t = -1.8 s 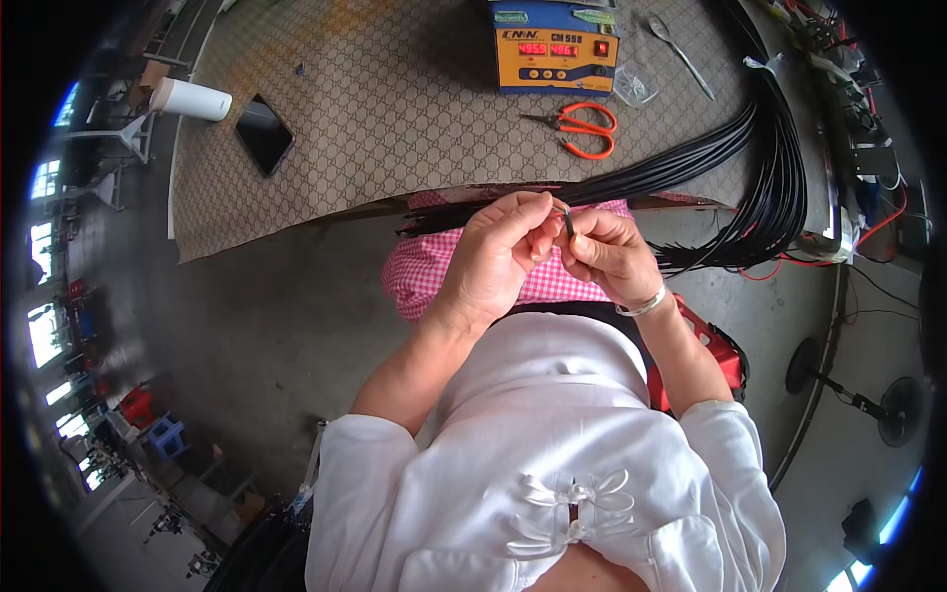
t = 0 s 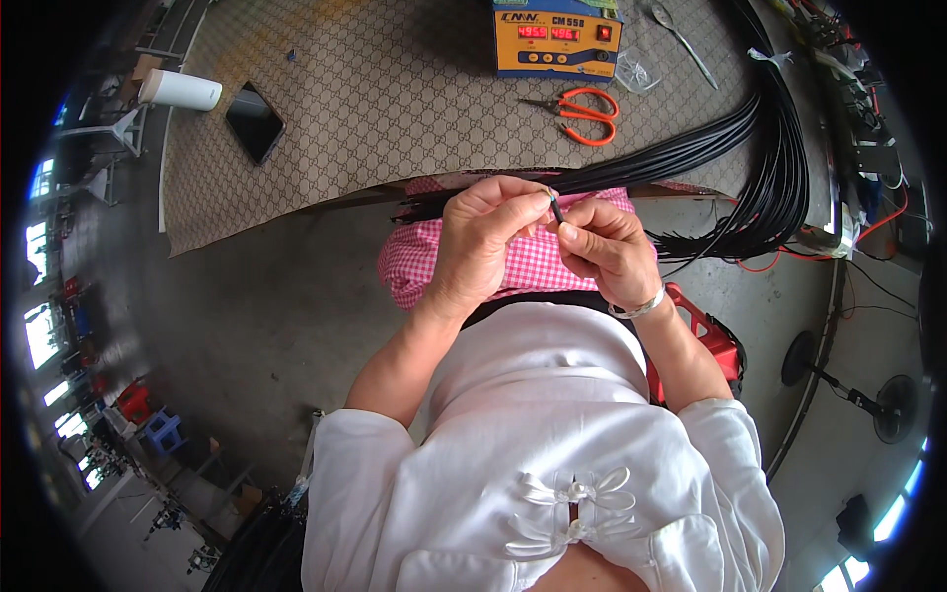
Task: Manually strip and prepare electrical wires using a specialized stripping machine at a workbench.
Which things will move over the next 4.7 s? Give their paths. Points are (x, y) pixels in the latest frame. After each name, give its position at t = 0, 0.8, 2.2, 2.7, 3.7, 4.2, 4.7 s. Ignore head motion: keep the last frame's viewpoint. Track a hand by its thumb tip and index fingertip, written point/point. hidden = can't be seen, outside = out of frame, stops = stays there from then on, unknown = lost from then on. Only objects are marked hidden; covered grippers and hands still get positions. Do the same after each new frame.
left hand: (538, 196)/(550, 193) (550, 184)/(554, 182) (531, 172)/(554, 191) (533, 176)/(553, 192) (536, 192)/(547, 185) (535, 194)/(544, 189) (536, 185)/(550, 188)
right hand: (568, 227)/(566, 234) (570, 212)/(567, 220) (579, 223)/(569, 226) (581, 218)/(569, 221) (566, 227)/(575, 224) (570, 225)/(578, 225) (569, 218)/(583, 206)

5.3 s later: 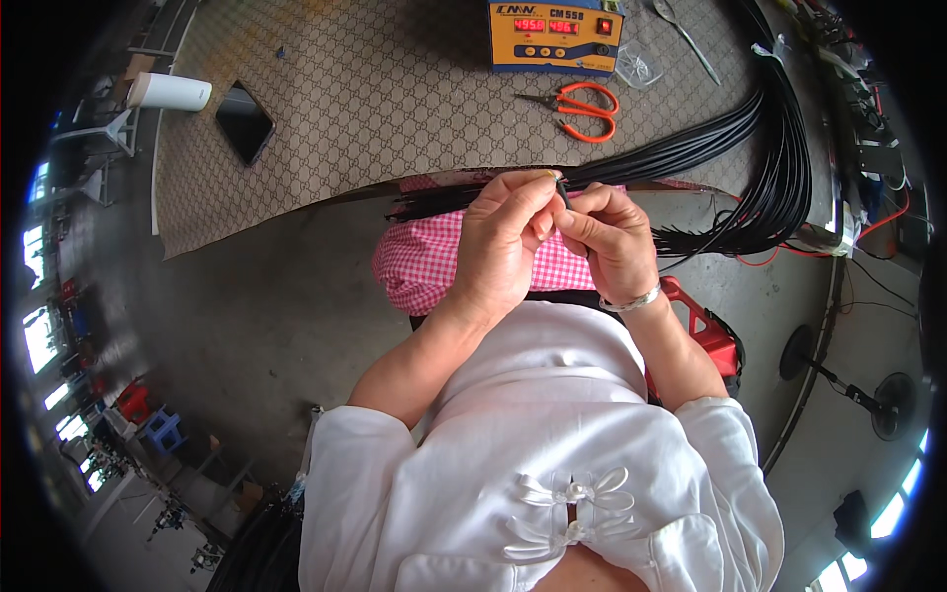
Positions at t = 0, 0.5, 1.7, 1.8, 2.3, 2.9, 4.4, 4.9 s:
single black cable: (565, 198) (562, 201) (554, 204) (555, 209) (574, 193) (575, 186) (667, 77) (662, 72)
left hand: (536, 183)/(550, 178) (538, 183)/(548, 181) (525, 171)/(535, 188) (523, 171)/(536, 187) (533, 156)/(557, 172) (533, 154)/(559, 162) unknown
right hand: (567, 216)/(579, 213) (567, 219)/(581, 216) (561, 220)/(571, 219) (560, 223)/(571, 220) (578, 211)/(584, 206) (582, 200)/(587, 193) (682, 79)/(677, 72) (678, 75)/(674, 69)

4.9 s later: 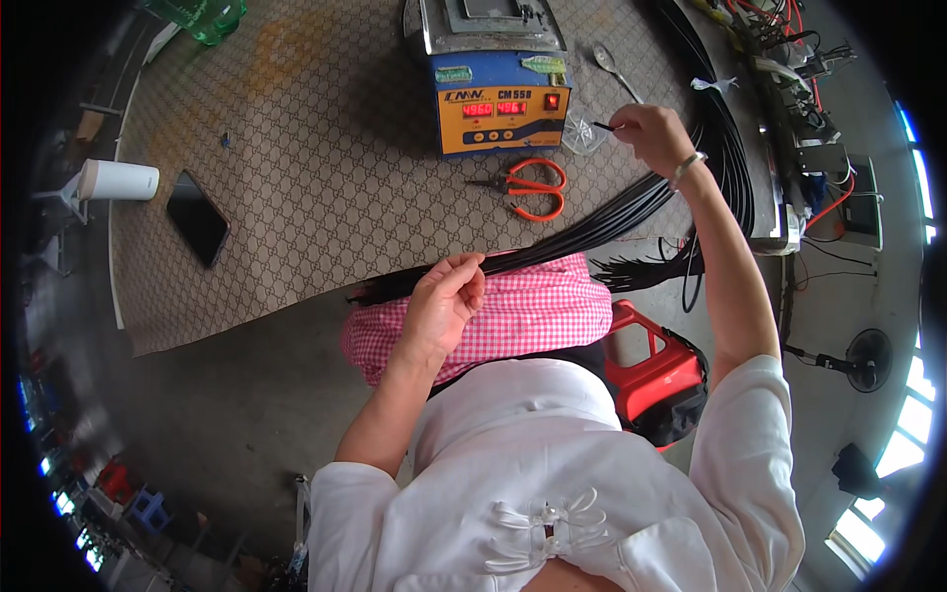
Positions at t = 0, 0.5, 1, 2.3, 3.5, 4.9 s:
single black cable: (604, 127) (570, 31) (528, 12) (516, 12) (520, 8) (538, 50)
left hand: (469, 262)/(477, 258) (471, 259)/(479, 258) (472, 258)/(484, 256) (470, 259)/(485, 256) (470, 259)/(485, 256) (465, 191)/(481, 188)
right hand: (619, 128)/(615, 122) (590, 35)/(582, 27) (542, 10)/(535, 5) outside/(526, 2) (540, 9)/(536, 9) (556, 62)/(548, 49)

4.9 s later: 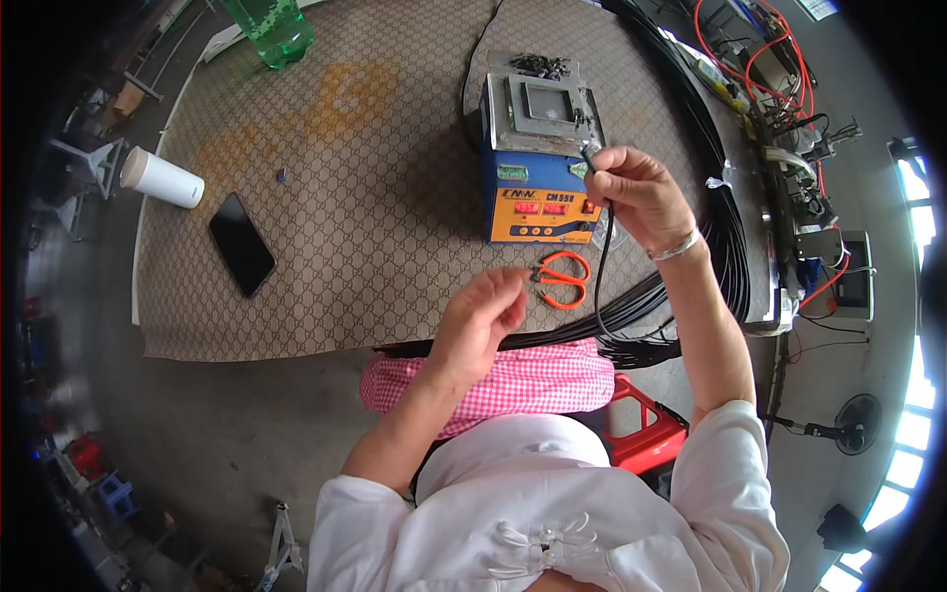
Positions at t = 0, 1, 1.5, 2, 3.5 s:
single black cable: (590, 164) (573, 208) (585, 134) (571, 111) (598, 245)
left hand: (511, 280)/(524, 278) (532, 187)/(555, 206) (533, 211)/(555, 217) (533, 244)/(548, 246) (569, 242)/(588, 243)
right hand: (604, 179)/(599, 165) (586, 215)/(579, 202) (602, 146)/(596, 135) (588, 110)/(584, 107) (612, 254)/(603, 239)

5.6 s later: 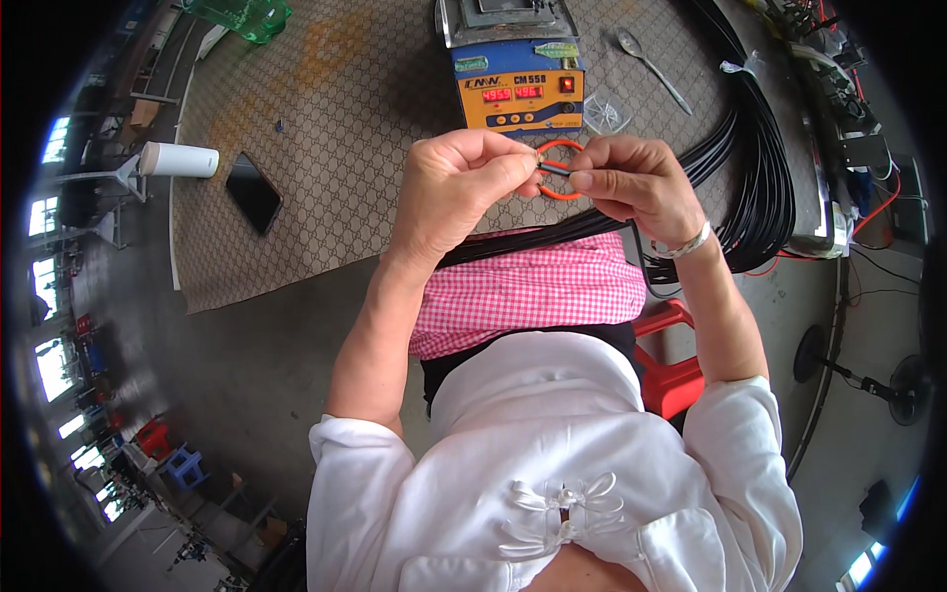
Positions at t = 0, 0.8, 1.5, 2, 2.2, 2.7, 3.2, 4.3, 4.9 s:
single black cable: (556, 169) (542, 173) (556, 193) (590, 206) (603, 213) (603, 219) (611, 130) (540, 8) (575, 20)
left hand: (526, 158)/(534, 154) (497, 150)/(519, 155) (516, 173)/(538, 179) (558, 177)/(577, 192) (577, 179)/(590, 197) (570, 184)/(597, 202) (536, 195)/(550, 197) (495, 199)/(503, 199) (511, 211)/(517, 207)
right hand: (582, 175)/(574, 172) (561, 182)/(557, 182) (566, 198)/(561, 190) (603, 218)/(592, 211) (614, 225)/(604, 223) (612, 231)/(612, 223) (623, 144)/(623, 136) (554, 3)/(550, 1) (588, 37)/(581, 29)

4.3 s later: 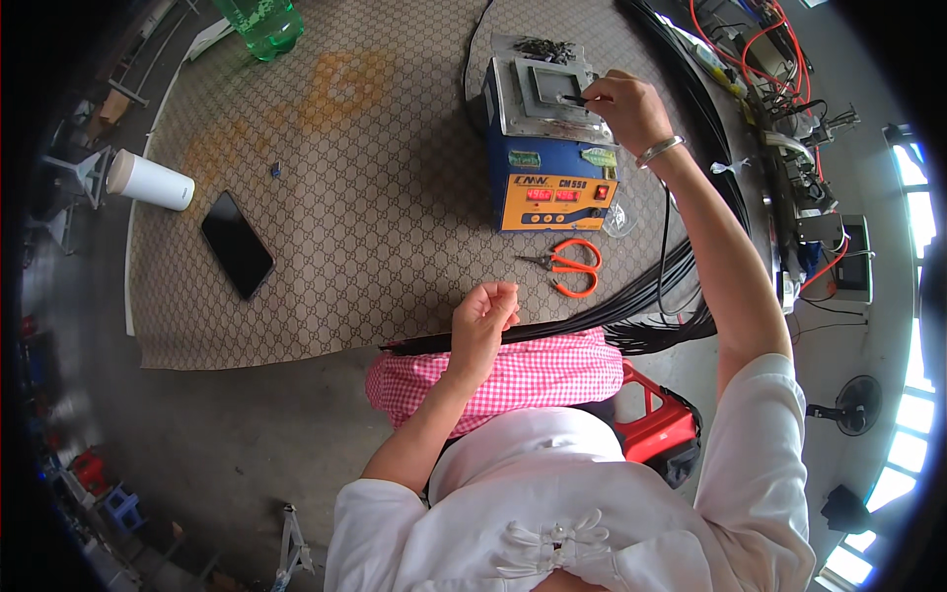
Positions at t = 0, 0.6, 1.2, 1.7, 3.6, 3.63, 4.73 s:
single black cable: (577, 99) (625, 131) (628, 365) (609, 375) (603, 349) (604, 346) (584, 105)
left hand: (512, 292)/(517, 290) (530, 306)/(534, 302) (578, 344)/(581, 339) (599, 355)/(606, 362) (584, 343)/(587, 323) (584, 340)/(587, 319) (504, 293)/(504, 285)
right hand: (593, 98)/(588, 94) (635, 152)/(626, 140) (633, 374)/(630, 370) (617, 382)/(612, 382) (615, 360)/(609, 358) (615, 356)/(611, 353) (596, 110)/(600, 106)

